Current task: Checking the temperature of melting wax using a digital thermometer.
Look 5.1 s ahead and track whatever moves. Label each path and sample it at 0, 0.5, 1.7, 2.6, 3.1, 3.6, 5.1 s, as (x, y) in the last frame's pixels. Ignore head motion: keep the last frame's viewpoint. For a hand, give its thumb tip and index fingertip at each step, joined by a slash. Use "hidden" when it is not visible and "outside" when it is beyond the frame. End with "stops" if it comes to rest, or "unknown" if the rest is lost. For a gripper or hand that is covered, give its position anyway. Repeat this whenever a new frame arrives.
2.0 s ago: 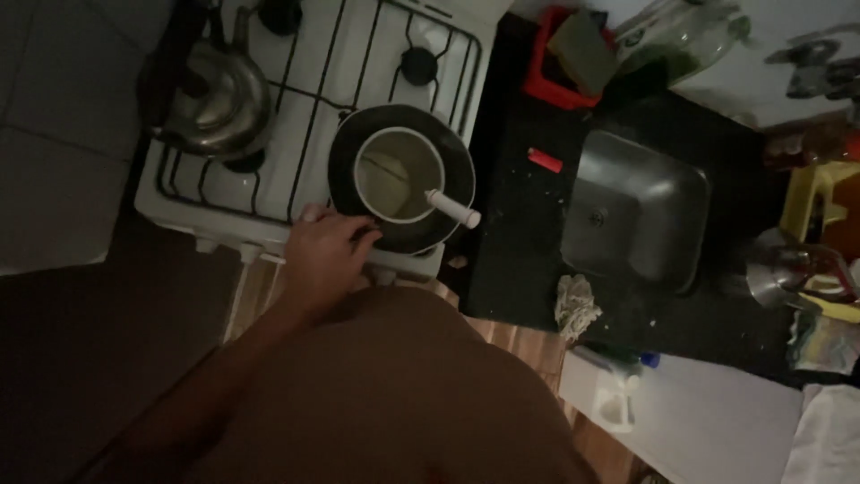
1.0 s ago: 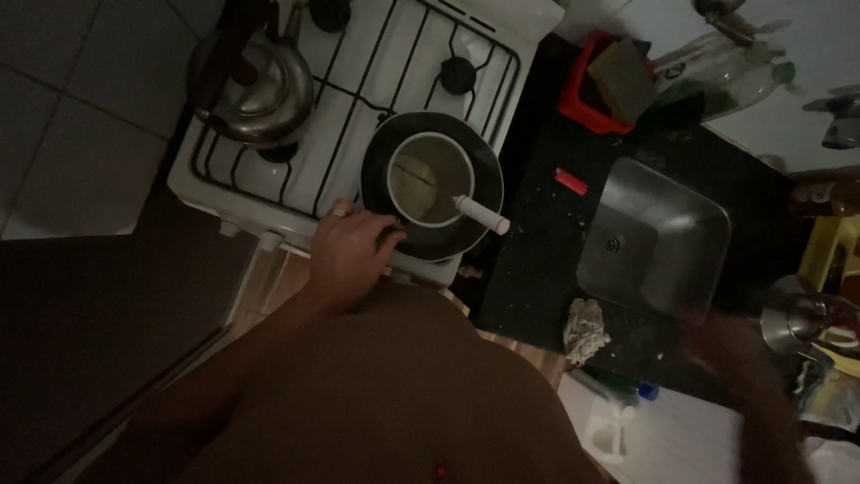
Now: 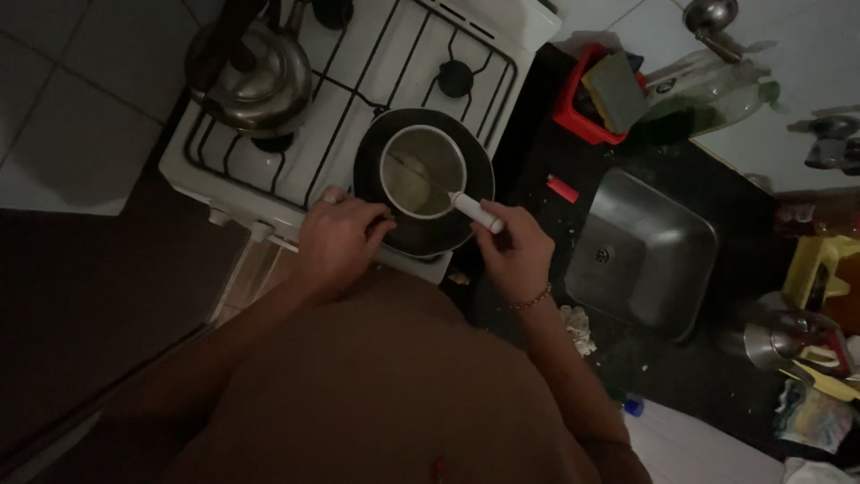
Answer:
white digital probe thermometer: (476, 212) (485, 212) (501, 220) (501, 222) (491, 226) stops
metal wax-melting mug: (423, 172) (423, 172) (430, 173) (437, 176) (441, 176) (439, 177) (439, 183)
left hand: (389, 226)/(382, 215) (385, 225)/(381, 213) (381, 216)/(380, 201) (388, 220)/(388, 210) (392, 222)/(390, 212) (393, 225)/(392, 215) (401, 237)/(403, 226)
right hand: (476, 222)/(484, 202) (485, 214)/(499, 200) (503, 223)/(514, 212) (487, 234)/(505, 223) (479, 239)/(496, 229) (487, 237)/(504, 227) (491, 243)/(505, 229)

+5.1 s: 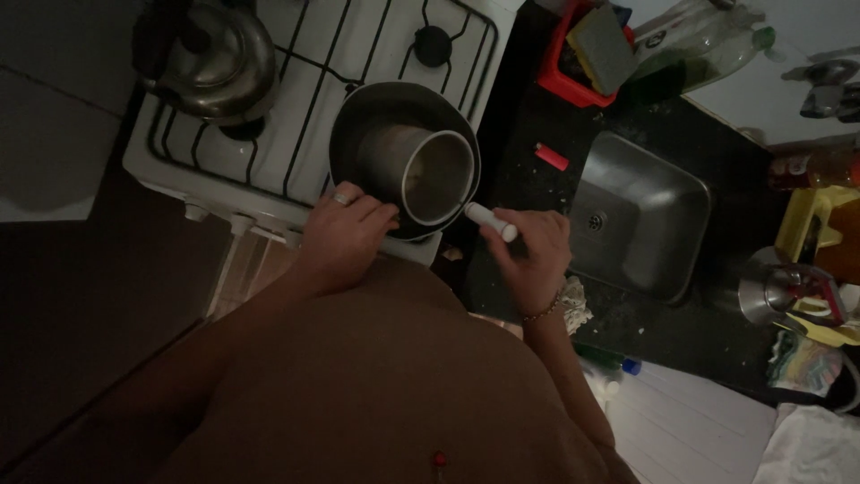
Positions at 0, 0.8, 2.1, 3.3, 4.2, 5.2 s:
white digital probe thermometer: (490, 221) (501, 217) (518, 205) (517, 208) (515, 193) (507, 197)
right hand: (485, 226)/(499, 211) (503, 227)/(513, 212) (536, 225)/(513, 206) (529, 217)/(529, 199) (533, 204)/(520, 186) (530, 210)/(514, 184)

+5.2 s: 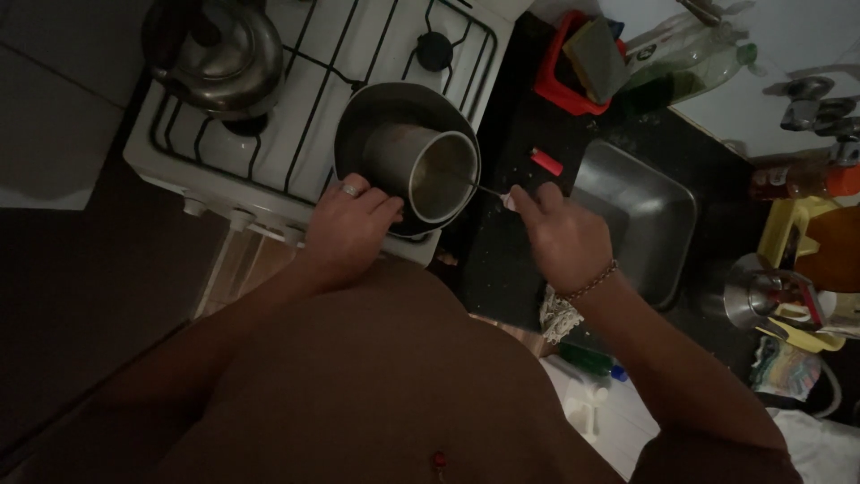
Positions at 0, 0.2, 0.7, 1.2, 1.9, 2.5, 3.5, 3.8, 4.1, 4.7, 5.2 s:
right hand: (533, 215)/(517, 189) (529, 215)/(521, 192) (519, 224)/(522, 203) (522, 220)/(528, 200) (501, 221)/(507, 201) (490, 212)/(504, 194) (499, 222)/(505, 204) (500, 221)/(508, 203) (503, 220)/(511, 202) stops

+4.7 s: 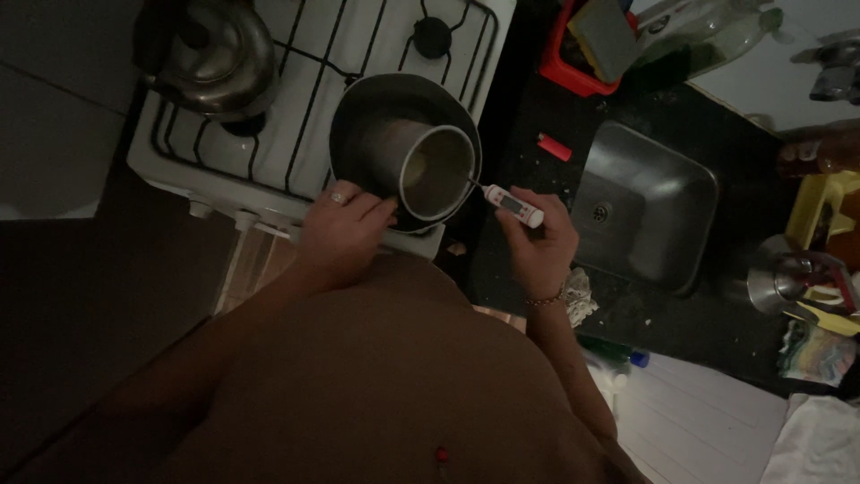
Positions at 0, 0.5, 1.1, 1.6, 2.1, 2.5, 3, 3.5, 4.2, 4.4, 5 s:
white digital probe thermometer: (513, 206) (507, 209) (506, 210) (507, 212) (510, 212) (509, 210) (506, 209) (492, 219) (504, 211) (493, 222) (500, 213)
right hand: (503, 209)/(516, 191) (498, 212)/(511, 194) (495, 213)/(509, 194) (496, 215)/(511, 197) (500, 215)/(515, 198) (497, 215)/(514, 197) (496, 214)/(511, 194) (483, 220)/(494, 204) (492, 213)/(506, 197) (484, 220)/(499, 204) (483, 217)/(500, 202)

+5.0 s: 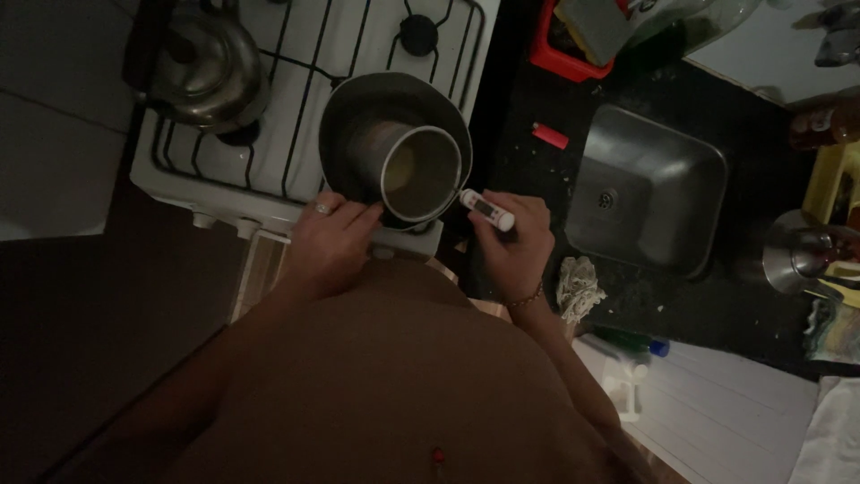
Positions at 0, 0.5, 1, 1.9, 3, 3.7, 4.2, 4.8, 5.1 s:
white digital probe thermometer: (486, 210) (484, 210) (474, 218) (494, 220) (499, 212) (512, 207) (527, 197) (536, 177) (534, 176)
metal wax-melting mug: (417, 171) (417, 170) (415, 167) (412, 152) (420, 163) stops
left hand: (370, 228)/(379, 209) (367, 230)/(378, 208) (369, 238)/(378, 209) (368, 208)/(369, 192) (373, 216)/(379, 198) stops
right hand: (470, 215)/(485, 198) (470, 216)/(484, 199) (464, 219)/(477, 203) (477, 220)/(496, 204) (485, 214)/(503, 198) (501, 207)/(512, 193) (517, 194)/(525, 184) (521, 166)/(538, 172) (518, 167)/(538, 166)

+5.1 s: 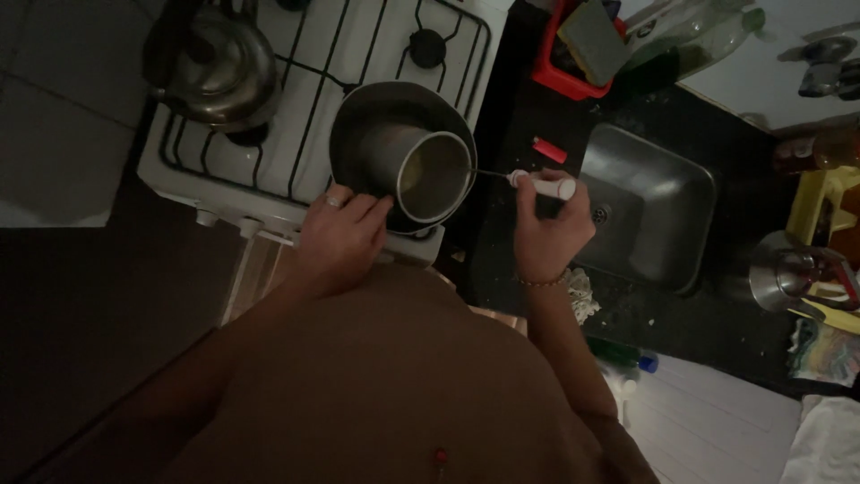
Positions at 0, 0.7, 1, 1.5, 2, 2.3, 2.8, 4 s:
white digital probe thermometer: (542, 184) (492, 235) (493, 233) (533, 216) (535, 179) (526, 190) (525, 210) (516, 212)
metal wax-melting mug: (429, 172) (433, 166) (433, 170) (425, 161) (423, 159) (419, 155) stops
left hand: (382, 221)/(390, 202) (376, 202)/(386, 183) (373, 206)/(385, 186) (371, 204)/(379, 185) (375, 204)/(381, 188) stops
right hand: (527, 174)/(545, 174) (508, 260)/(494, 248) (516, 269)/(496, 254) (514, 217)/(527, 202) (517, 166)/(534, 172) (511, 185)/(528, 171) (510, 211)/(527, 194) (502, 214)/(517, 196)

